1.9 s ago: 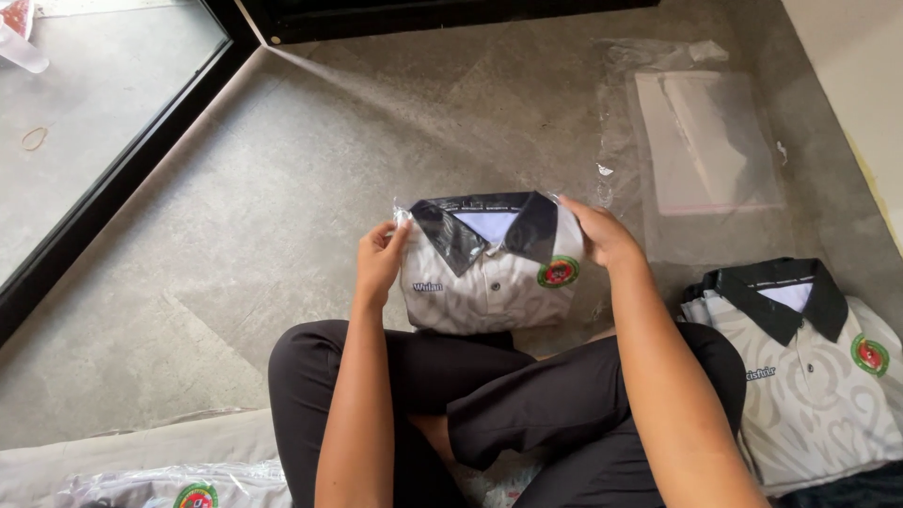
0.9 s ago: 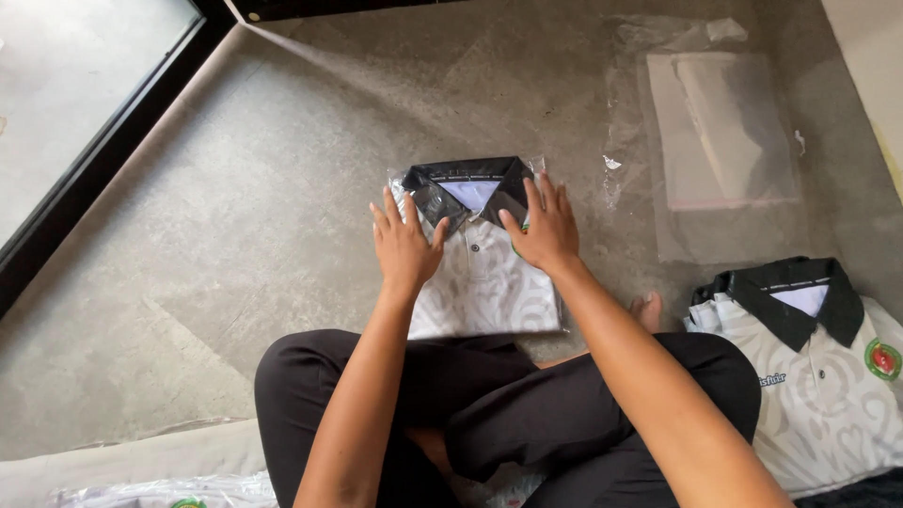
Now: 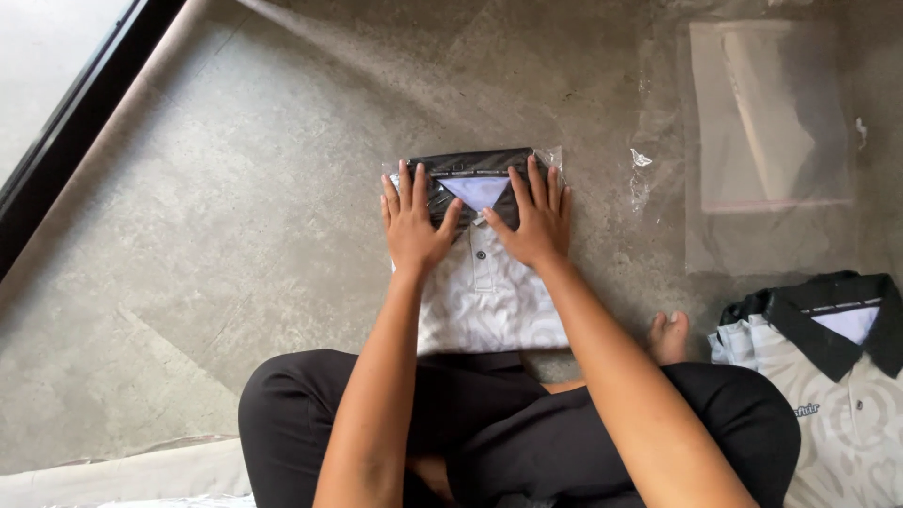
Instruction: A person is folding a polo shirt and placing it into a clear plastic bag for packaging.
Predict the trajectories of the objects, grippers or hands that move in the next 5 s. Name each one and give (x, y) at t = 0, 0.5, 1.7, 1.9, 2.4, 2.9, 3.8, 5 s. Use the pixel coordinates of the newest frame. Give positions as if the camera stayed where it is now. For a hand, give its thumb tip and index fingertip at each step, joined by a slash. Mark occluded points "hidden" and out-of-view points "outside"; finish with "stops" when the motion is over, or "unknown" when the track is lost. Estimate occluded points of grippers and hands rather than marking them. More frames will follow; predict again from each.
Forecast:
folded grey polo shirt in a clear plastic bag: (481, 254) (480, 260) (477, 275) (476, 274) (475, 270) (318, 266) outside outside
left hand: (462, 205)/(420, 167) (408, 215)/(385, 204) (416, 220)/(391, 219) (414, 220)/(395, 220) (404, 221)/(389, 208) (209, 268)/(191, 254) outside outside
right hand: (485, 214)/(510, 170) (541, 200)/(575, 175) (524, 227)/(538, 217) (520, 223)/(537, 220) (529, 206)/(543, 209) (353, 167)/(367, 158) outside outside

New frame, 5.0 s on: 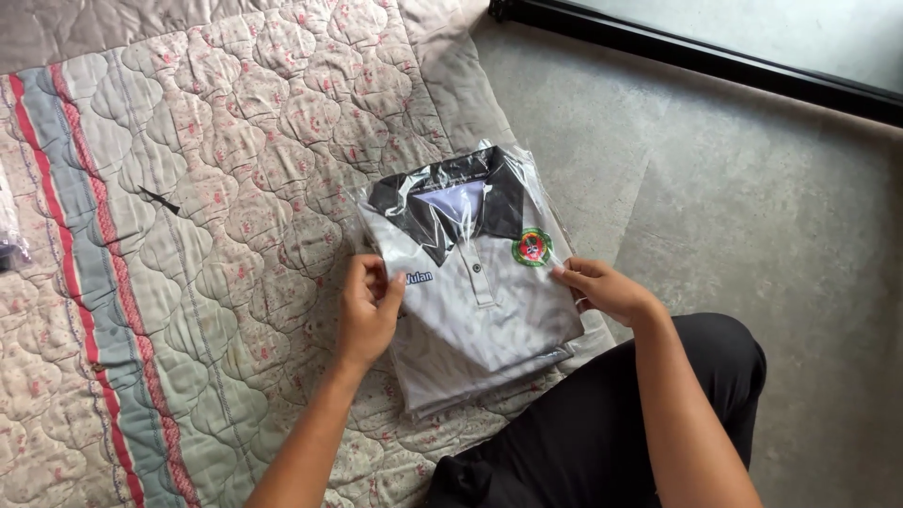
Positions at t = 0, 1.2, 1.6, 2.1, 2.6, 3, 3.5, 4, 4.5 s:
left hand: (404, 276)/(389, 268) (455, 240)/(401, 202) (451, 236)/(403, 202) (451, 235)/(403, 202) (453, 235)/(406, 202) (455, 233)/(406, 201) (441, 238)/(398, 202) (712, 245)/(711, 187) (787, 370)/(812, 342)
right hand: (553, 269)/(556, 287) (456, 229)/(468, 174) (449, 229)/(458, 182) (450, 228)/(458, 184) (454, 226)/(460, 185) (463, 218)/(464, 180) (554, 240)/(561, 191) (884, 405)/outside outside

